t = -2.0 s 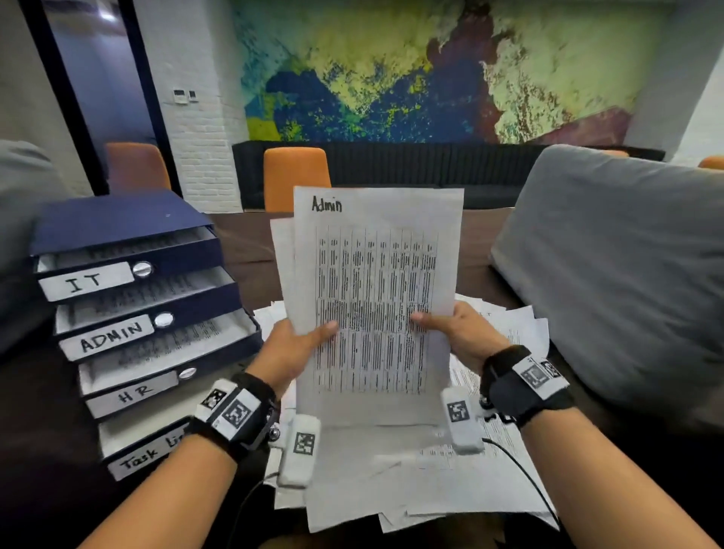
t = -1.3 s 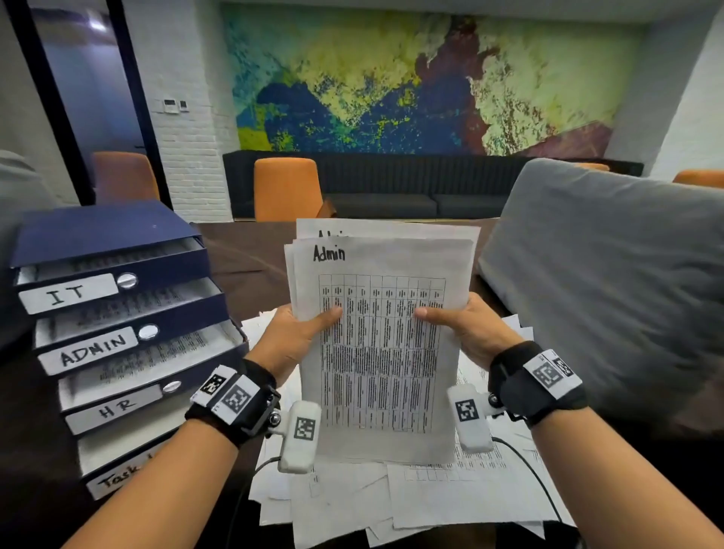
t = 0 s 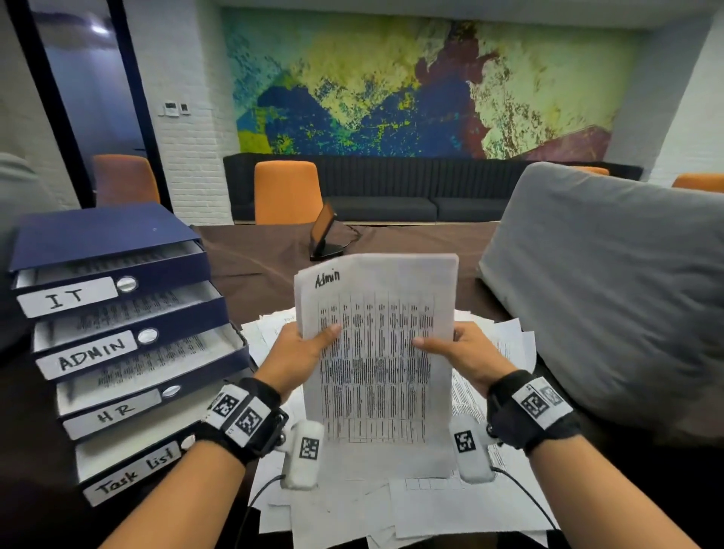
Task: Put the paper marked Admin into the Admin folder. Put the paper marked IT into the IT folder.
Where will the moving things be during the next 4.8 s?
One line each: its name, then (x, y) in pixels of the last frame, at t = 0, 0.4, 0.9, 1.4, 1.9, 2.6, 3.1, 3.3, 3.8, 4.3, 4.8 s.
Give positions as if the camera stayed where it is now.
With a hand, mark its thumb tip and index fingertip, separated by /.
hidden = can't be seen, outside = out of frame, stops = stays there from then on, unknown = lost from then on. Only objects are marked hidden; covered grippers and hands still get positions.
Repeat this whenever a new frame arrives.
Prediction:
papers marked Admin: (377, 364) (319, 319) (263, 327) (267, 321) (232, 298) (130, 312) stops
papers marked IT: hidden (349, 464) (349, 464) (349, 464) (349, 464) (349, 464) (349, 464) (349, 464) (410, 439) (324, 430) (308, 408)
left hand: (337, 322)/(341, 315) (272, 309)/(268, 311) (84, 329)/(172, 303) (84, 324)/(185, 300) (68, 317)/(165, 294) (173, 319)/(197, 324) (304, 374)/(314, 386) (323, 396)/(329, 404) (330, 412)/(330, 419) (292, 429)/(302, 419) (282, 418)/(284, 419)
right hand: (413, 342)/(409, 334) (400, 383)/(397, 382) (328, 337)/(315, 329) (346, 321)/(328, 319) (304, 295)/(284, 285) (248, 316)/(251, 333) (378, 377)/(389, 389) (434, 388)/(457, 392) (485, 409)/(479, 412) (400, 367)/(398, 381) (404, 413)/(413, 414)

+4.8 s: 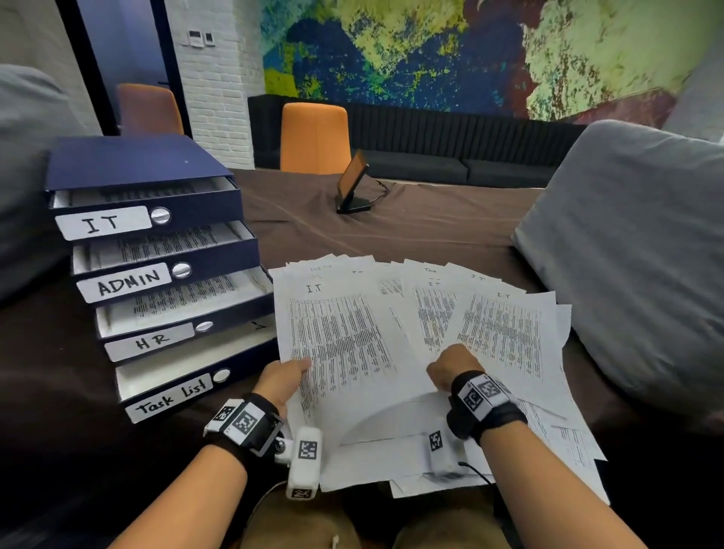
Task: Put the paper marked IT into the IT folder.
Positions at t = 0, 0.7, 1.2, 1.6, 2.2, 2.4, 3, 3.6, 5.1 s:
papers marked IT: (345, 357) (379, 363) (359, 385) (361, 387) (354, 387) (354, 386) (362, 370) (344, 359) (349, 353)
left hand: (309, 364)/(310, 365) (321, 361)/(324, 362) (310, 373)/(313, 372) (313, 375)/(318, 372) (313, 373)/(319, 370) (313, 371)/(318, 368) (325, 382)/(324, 374) (307, 382)/(313, 370) (300, 378)/(308, 369)
right hand: (431, 372)/(440, 374) (448, 380)/(434, 373) (443, 370)/(440, 367) (428, 388)/(444, 363) (421, 385)/(430, 371) (417, 383)/(438, 359) (313, 447)/(305, 432) (415, 382)/(432, 364) (450, 342)/(459, 337)

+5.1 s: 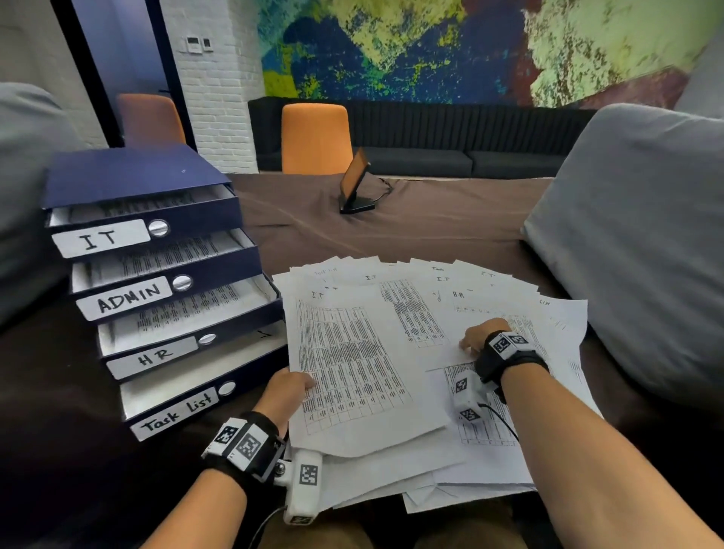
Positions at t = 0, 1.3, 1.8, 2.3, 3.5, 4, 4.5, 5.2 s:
papers marked IT: (353, 364) (351, 371) (350, 370) (352, 368) (357, 374) (343, 344) (305, 326) (401, 240)
left hand: (307, 387)/(314, 377) (309, 391)/(319, 381) (308, 389)/(316, 380) (307, 390)/(316, 379) (322, 389)/(327, 379) (301, 367)/(311, 363) (301, 344)/(314, 348) (372, 263)/(347, 250)
right hand: (460, 344)/(470, 339) (447, 370)/(446, 358) unknown

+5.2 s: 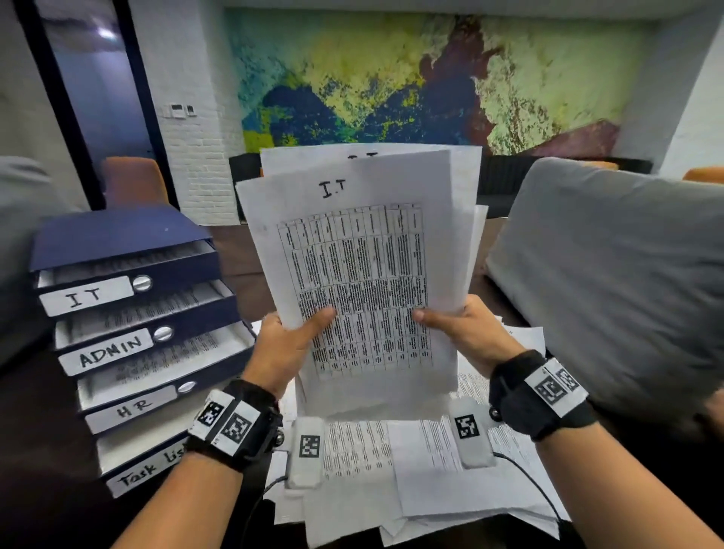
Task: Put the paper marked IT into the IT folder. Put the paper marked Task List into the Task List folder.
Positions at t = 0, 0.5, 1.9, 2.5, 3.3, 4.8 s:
papers marked IT: (362, 283) (383, 345) (315, 342) (248, 266) (130, 264) (130, 264)
left hand: (336, 304)/(317, 294) (347, 292)/(350, 287) (236, 320)/(243, 315) (57, 259)/(158, 253) (106, 267)/(155, 286) (356, 422)/(356, 410)
right hand: (412, 314)/(410, 307) (418, 307)/(412, 296) (386, 380)/(376, 372) (328, 270)/(322, 267) (224, 266)/(230, 287) (380, 476)/(417, 412)

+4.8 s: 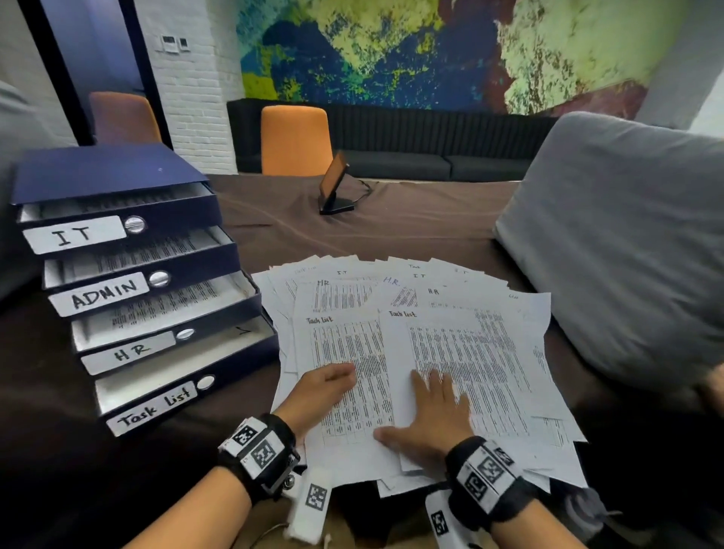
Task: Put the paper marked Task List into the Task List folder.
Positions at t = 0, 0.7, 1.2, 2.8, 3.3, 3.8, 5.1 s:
papers marked Task List: (441, 374) (416, 366) (348, 364) (344, 373) (333, 361) (323, 351) (337, 302)
left hand: (357, 377)/(358, 365) (364, 371)/(363, 381) (292, 382)/(301, 380) (312, 358)/(310, 368) unknown
right hand: (379, 428)/(418, 370) (370, 397)/(371, 399) (415, 374)/(438, 369) (394, 372)/(406, 395) (457, 338)/(447, 342) (434, 330)/(422, 350) (423, 349)/(416, 348)

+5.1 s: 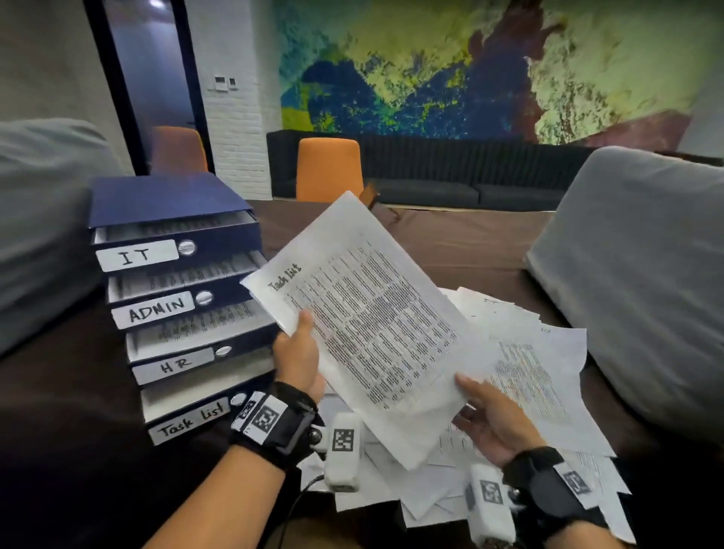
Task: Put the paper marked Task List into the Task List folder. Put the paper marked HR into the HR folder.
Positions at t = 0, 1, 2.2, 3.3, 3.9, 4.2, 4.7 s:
papers marked Task List: (368, 328) (348, 370) (218, 380) stops
paper marked HR: (532, 379) (532, 379) (532, 379) (532, 379) (345, 369) (343, 380) (337, 367)
left hand: (313, 302)/(312, 323) (183, 373)/(272, 347) (259, 377)/(270, 377) (363, 393)/(370, 400) (311, 392)/(328, 383) (296, 388)/(313, 390) (289, 385)/(298, 382)
right hand: (452, 380)/(445, 378) (436, 365)/(418, 357) (352, 362)/(356, 382) (491, 417)/(488, 430) (384, 415)/(389, 414) (452, 429)/(457, 384) (465, 411)/(463, 421)

